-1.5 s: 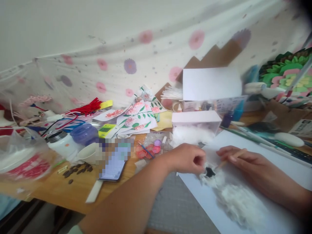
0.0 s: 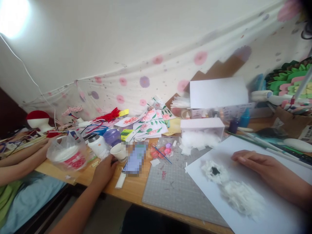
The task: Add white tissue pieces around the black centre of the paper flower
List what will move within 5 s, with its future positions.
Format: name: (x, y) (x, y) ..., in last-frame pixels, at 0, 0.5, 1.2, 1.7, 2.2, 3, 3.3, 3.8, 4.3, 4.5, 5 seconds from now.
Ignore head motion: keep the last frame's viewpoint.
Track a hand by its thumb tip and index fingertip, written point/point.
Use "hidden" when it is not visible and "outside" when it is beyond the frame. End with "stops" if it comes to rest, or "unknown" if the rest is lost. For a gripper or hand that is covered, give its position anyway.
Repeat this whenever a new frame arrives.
wooden stick: (242, 158) (242, 157) (241, 157) (239, 159) (242, 156) (228, 157) (231, 157) (229, 153) (225, 153) (224, 154) (221, 155)
left hand: (116, 162)/(115, 160) (114, 160)/(116, 159) (126, 178)/(130, 181) unknown
right hand: (238, 159)/(237, 167) (236, 159)/(236, 167) (236, 156)/(237, 165) (239, 155)/(239, 161) (240, 152)/(237, 158) (231, 156)/(227, 158) (226, 157)/(226, 163) (229, 152)/(228, 157) (223, 150)/(223, 157) (220, 152)/(221, 160) (216, 154)/(219, 162)

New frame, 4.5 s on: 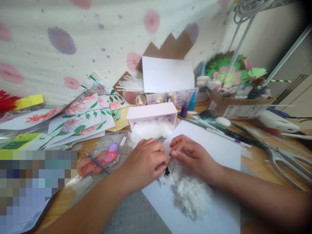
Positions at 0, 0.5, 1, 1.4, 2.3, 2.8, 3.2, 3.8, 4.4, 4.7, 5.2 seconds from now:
wooden stick: (176, 151) (174, 151) (179, 150) (175, 152) (176, 151) (177, 149) (182, 148) (178, 153) (175, 153) (177, 149) (181, 149)
left hand: (164, 162)/(164, 168) (164, 164)/(165, 163) (164, 159)/(165, 161) (148, 141)/(149, 142) (145, 137)/(147, 139) (163, 154)/(166, 157) (167, 167)/(170, 172) (168, 167)/(170, 173) (164, 164)/(165, 165) (162, 161)/(164, 165) (171, 166)/(169, 163)
right hand: (172, 151)/(174, 159) (169, 153)/(172, 161) (178, 147)/(175, 155) (171, 151)/(171, 159) (175, 148)/(174, 156) (175, 150)/(178, 159) (178, 146)/(178, 153) (175, 155)/(175, 162) (170, 155)/(173, 162) (175, 148)/(177, 157) (176, 148)/(178, 158)

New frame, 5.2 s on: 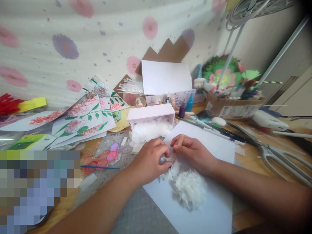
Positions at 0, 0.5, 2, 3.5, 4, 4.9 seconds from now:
wooden stick: (178, 146) (178, 145) (178, 147) (179, 144) (176, 135) (173, 133)
left hand: (169, 163)/(168, 160) (163, 158)/(164, 159) (160, 149)/(161, 151) (165, 159)/(164, 162) (156, 150)/(158, 151) (155, 147)/(155, 141)
right hand: (174, 146)/(176, 155) (176, 142)/(177, 150) (179, 144)/(175, 151) (176, 143)/(176, 152) (178, 134)/(175, 137) (172, 128)/(168, 135)

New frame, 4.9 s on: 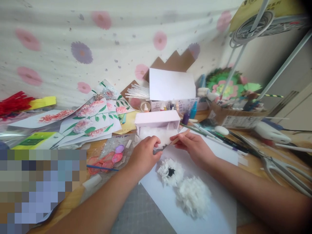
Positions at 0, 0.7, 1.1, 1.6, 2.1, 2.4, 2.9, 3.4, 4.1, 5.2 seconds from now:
wooden stick: (178, 139) (189, 144) (189, 142) (185, 145) (188, 139) (190, 151) (186, 156) (182, 161) (184, 157) (183, 155)
white tissue piece: (165, 140) (170, 150) (171, 149) (168, 148) (165, 146) (173, 158) (175, 170) (173, 169) (174, 165) (174, 172)
left hand: (160, 152)/(160, 146) (169, 157)/(170, 149) (165, 150)/(164, 153) (165, 149)/(163, 152) (164, 148)/(162, 151) (171, 157)/(168, 161) (172, 166)/(169, 171) (173, 165)/(168, 170) (170, 168)/(168, 170) (174, 168)/(170, 169)
right hand: (179, 134)/(174, 140) (189, 138)/(183, 147) (189, 138)/(182, 144) (185, 141)/(179, 149) (185, 136)/(182, 143) (189, 150)/(184, 157) (184, 157)/(184, 165) (179, 161)/(180, 169) (183, 153)/(181, 161) (180, 155)/(181, 164)

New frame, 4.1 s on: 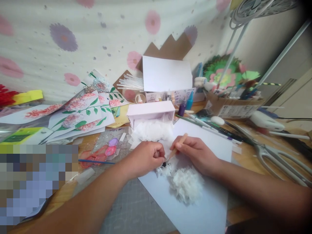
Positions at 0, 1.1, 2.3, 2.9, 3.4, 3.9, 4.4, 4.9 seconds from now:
wooden stick: (177, 148) (177, 146) (169, 150) (172, 144) (183, 131) (186, 129) (182, 138) (179, 148)
white tissue piece: (167, 156) (168, 164) (169, 163) (171, 160) hidden hidden hidden hidden
white tissue piece: hidden hidden hidden hidden (172, 140) (170, 136) (165, 144) (170, 157)
left hand: (164, 160)/(162, 161) (167, 159)/(163, 161) (166, 165)/(162, 159) (164, 155)/(162, 156) (161, 152)/(158, 153) (164, 146)/(162, 145) (164, 143)/(160, 146) (168, 156)/(167, 158)
right hand: (176, 144)/(174, 152) (173, 146)/(174, 155) (167, 148)/(169, 156) (169, 145)/(170, 152) (180, 129)/(177, 134) (183, 126)/(179, 133) (179, 136)/(174, 142) (175, 150)/(180, 159)

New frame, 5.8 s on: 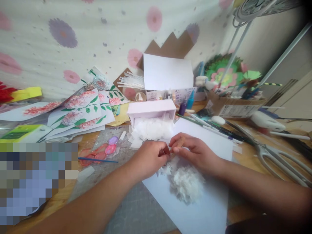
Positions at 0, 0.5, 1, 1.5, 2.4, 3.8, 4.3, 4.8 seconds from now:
wooden stick: (176, 148) (178, 145) (186, 132) (190, 130) (174, 155) (179, 151) (177, 155) (193, 133)
white tissue piece: hidden hidden (176, 138) (175, 137) (167, 148) (171, 162) (170, 165) hidden
left hand: (170, 156)/(167, 159) (166, 155)/(166, 157) (168, 156)/(172, 157) (167, 145)/(166, 145) (165, 149)/(162, 145) (168, 160)/(165, 158) (165, 156)/(165, 157) (168, 158)/(170, 159)
right hand: (174, 148)/(175, 157) (176, 146)/(177, 154) (184, 131)/(183, 136) (186, 127)/(183, 133) (176, 155)/(173, 159) (176, 152)/(175, 157) (173, 159)/(174, 166) (190, 130)/(189, 138)

